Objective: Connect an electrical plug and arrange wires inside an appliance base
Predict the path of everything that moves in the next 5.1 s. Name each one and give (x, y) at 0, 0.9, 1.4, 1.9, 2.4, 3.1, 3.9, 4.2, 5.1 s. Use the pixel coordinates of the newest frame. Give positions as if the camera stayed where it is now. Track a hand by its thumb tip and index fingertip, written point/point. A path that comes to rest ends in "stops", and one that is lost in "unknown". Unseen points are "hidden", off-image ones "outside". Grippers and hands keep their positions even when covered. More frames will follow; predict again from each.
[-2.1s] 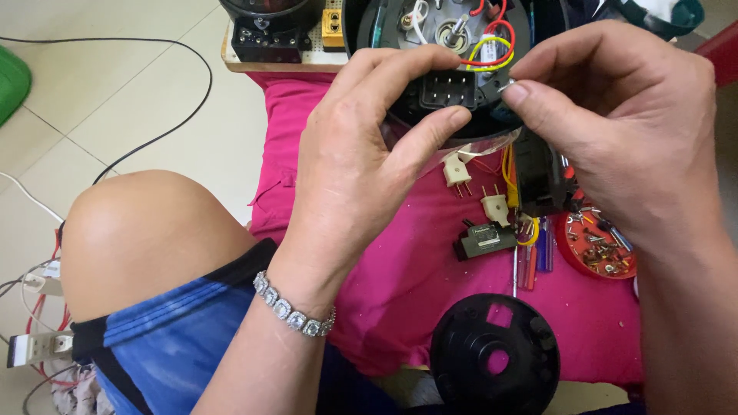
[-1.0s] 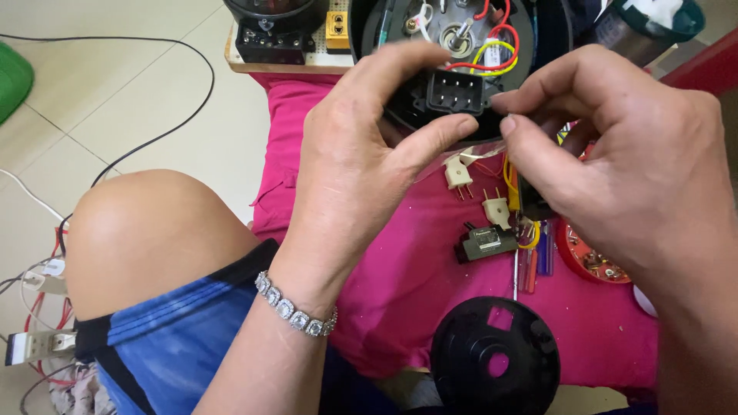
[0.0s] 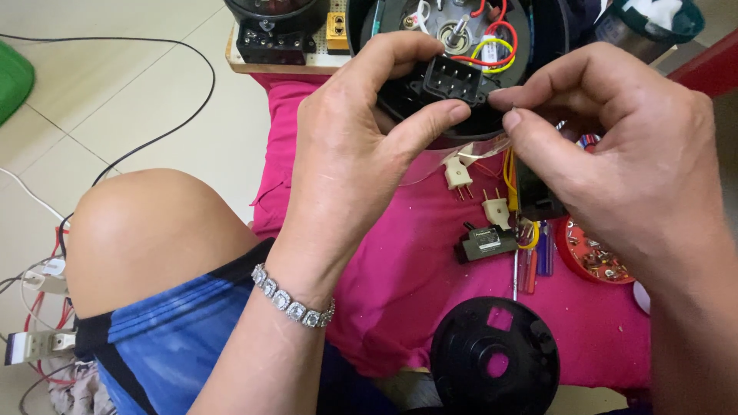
small silver screw: (512, 108) (495, 84) (485, 84) stops
right hand: (524, 122)/(527, 104) (510, 92)/(517, 77) (504, 91)/(504, 72) (502, 97)/(501, 73) (507, 93)/(499, 64) (506, 90)/(496, 69) (502, 96)/(493, 69) (495, 102)/(495, 73) (495, 95)/(499, 77)

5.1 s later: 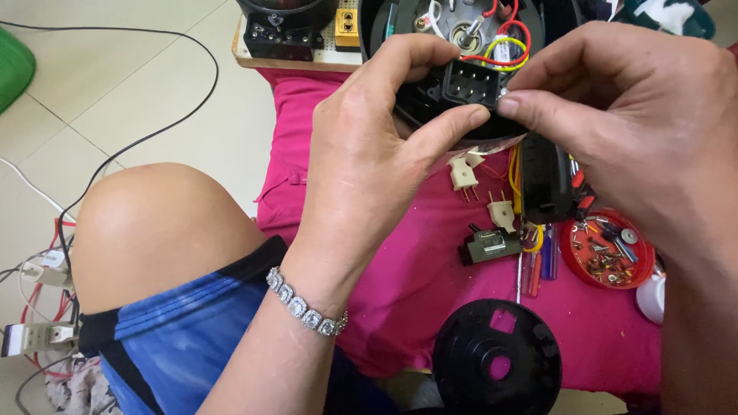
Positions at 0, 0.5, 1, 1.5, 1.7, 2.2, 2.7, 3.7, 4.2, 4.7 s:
round black appliance base with wires: (469, 48) (470, 49) (471, 49) (475, 50) (471, 52) (471, 50) (483, 42) (520, 20) (517, 24) (514, 23)
black six-pin connector: (472, 84) (472, 87) (473, 85) (477, 87) (472, 85) (470, 84) (472, 80) (491, 73) (489, 72) (485, 70)
small silver screw: (504, 92) (503, 95) (505, 92) (507, 94) (501, 92) (499, 89) (498, 86) (537, 69) (536, 72) hidden
left hand: (474, 120)/(448, 49) (473, 123)/(448, 55) (477, 121)/(453, 53) (480, 126)/(455, 55) (472, 121)/(452, 55) (473, 122)/(451, 56) (469, 115)/(463, 45) (488, 111)/(483, 44) (486, 110)/(481, 44) (482, 107)/(476, 42)
right hand: (515, 101)/(519, 83) (516, 109)/(513, 87) (521, 102)/(517, 74) (529, 106)/(518, 79) (523, 103)/(523, 84) (517, 96)/(515, 83) (512, 96)/(511, 85) (540, 97)/(546, 73) (553, 92)/(537, 86) (661, 213)/(655, 201)

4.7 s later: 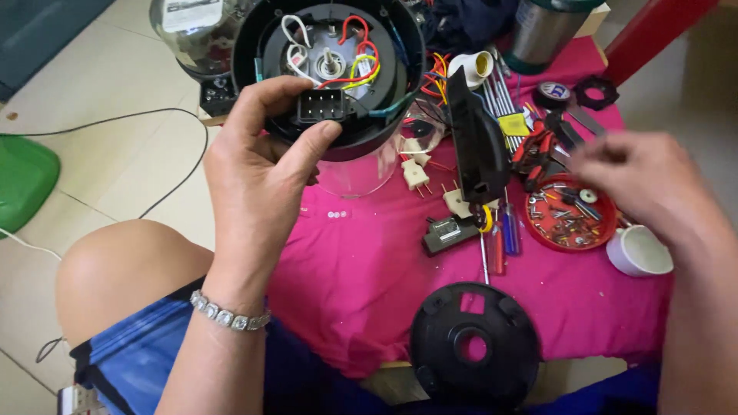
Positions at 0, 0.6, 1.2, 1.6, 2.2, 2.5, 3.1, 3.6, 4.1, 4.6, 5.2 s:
left hand: (332, 132)/(307, 87) (343, 132)/(316, 85) (340, 135)/(315, 90) (347, 134)/(318, 87) stops
right hand: (582, 176)/(580, 165) (565, 204)/(564, 201) (561, 208)/(559, 202) (541, 218)/(543, 210) (563, 206)/(555, 203) (564, 202)/(559, 202) (565, 208)/(557, 199) (542, 219)/(543, 212) (562, 216)/(559, 208) (548, 210)/(547, 210) (588, 130)/(588, 113)

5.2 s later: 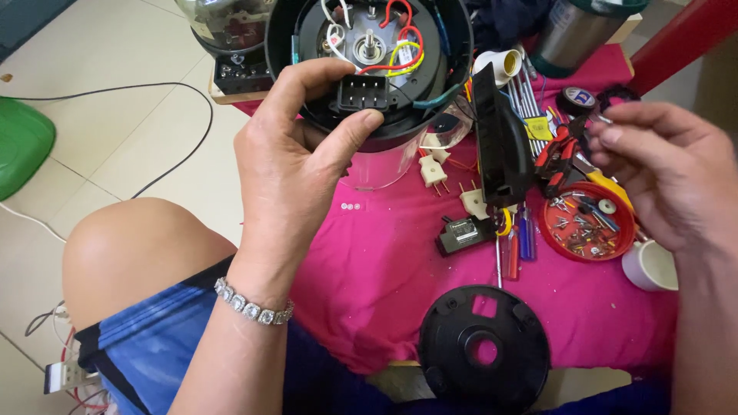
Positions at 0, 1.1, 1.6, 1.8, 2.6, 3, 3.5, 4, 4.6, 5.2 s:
small silver screw: (604, 119) (502, 61) (486, 69) (478, 59) (412, 77) (476, 39) (524, 30) (430, 74) (400, 82) (397, 87)
right hand: (615, 132)/(617, 115) (509, 75)/(518, 42) (490, 84)/(517, 42) (487, 73)/(497, 48) (430, 82)/(423, 64) (490, 41)/(475, 50) (522, 40)/(507, 24) (452, 71)/(444, 62) (416, 84)/(411, 72) (414, 88)/(404, 74)

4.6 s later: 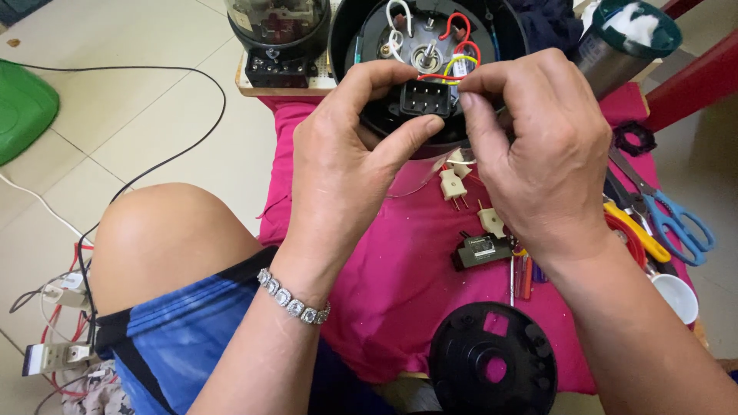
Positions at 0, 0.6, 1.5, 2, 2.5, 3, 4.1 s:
left hand: (431, 129)/(412, 76) (430, 126)/(412, 72) (432, 126)/(413, 75) (432, 126)/(413, 75) (432, 127)/(413, 76) (433, 126)/(412, 72) (426, 123)/(422, 59)
right hand: (473, 96)/(473, 84) (470, 100)/(466, 85) (468, 112)/(463, 97) (466, 114)/(461, 91) (465, 120)/(462, 91) (465, 108)/(466, 94) (471, 106)/(470, 84)

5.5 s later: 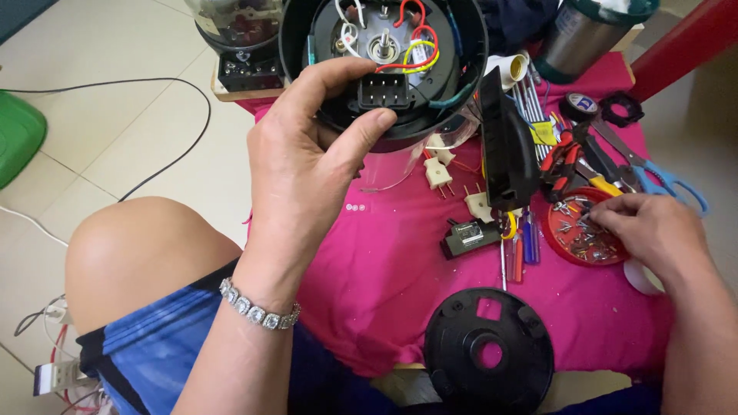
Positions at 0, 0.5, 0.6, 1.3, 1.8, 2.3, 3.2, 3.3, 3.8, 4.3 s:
small silver screw: hidden hidden hidden hidden hidden hidden hidden hidden (641, 117) (518, 82)
right hand: (600, 216)/(603, 220) (586, 224)/(584, 223) (586, 221)/(586, 217) (589, 215)/(583, 212) (575, 216)/(571, 210) (576, 204)/(579, 208) (592, 205)/(597, 201) (610, 196)/(612, 190) (644, 126)/(667, 101) (531, 96)/(534, 75)

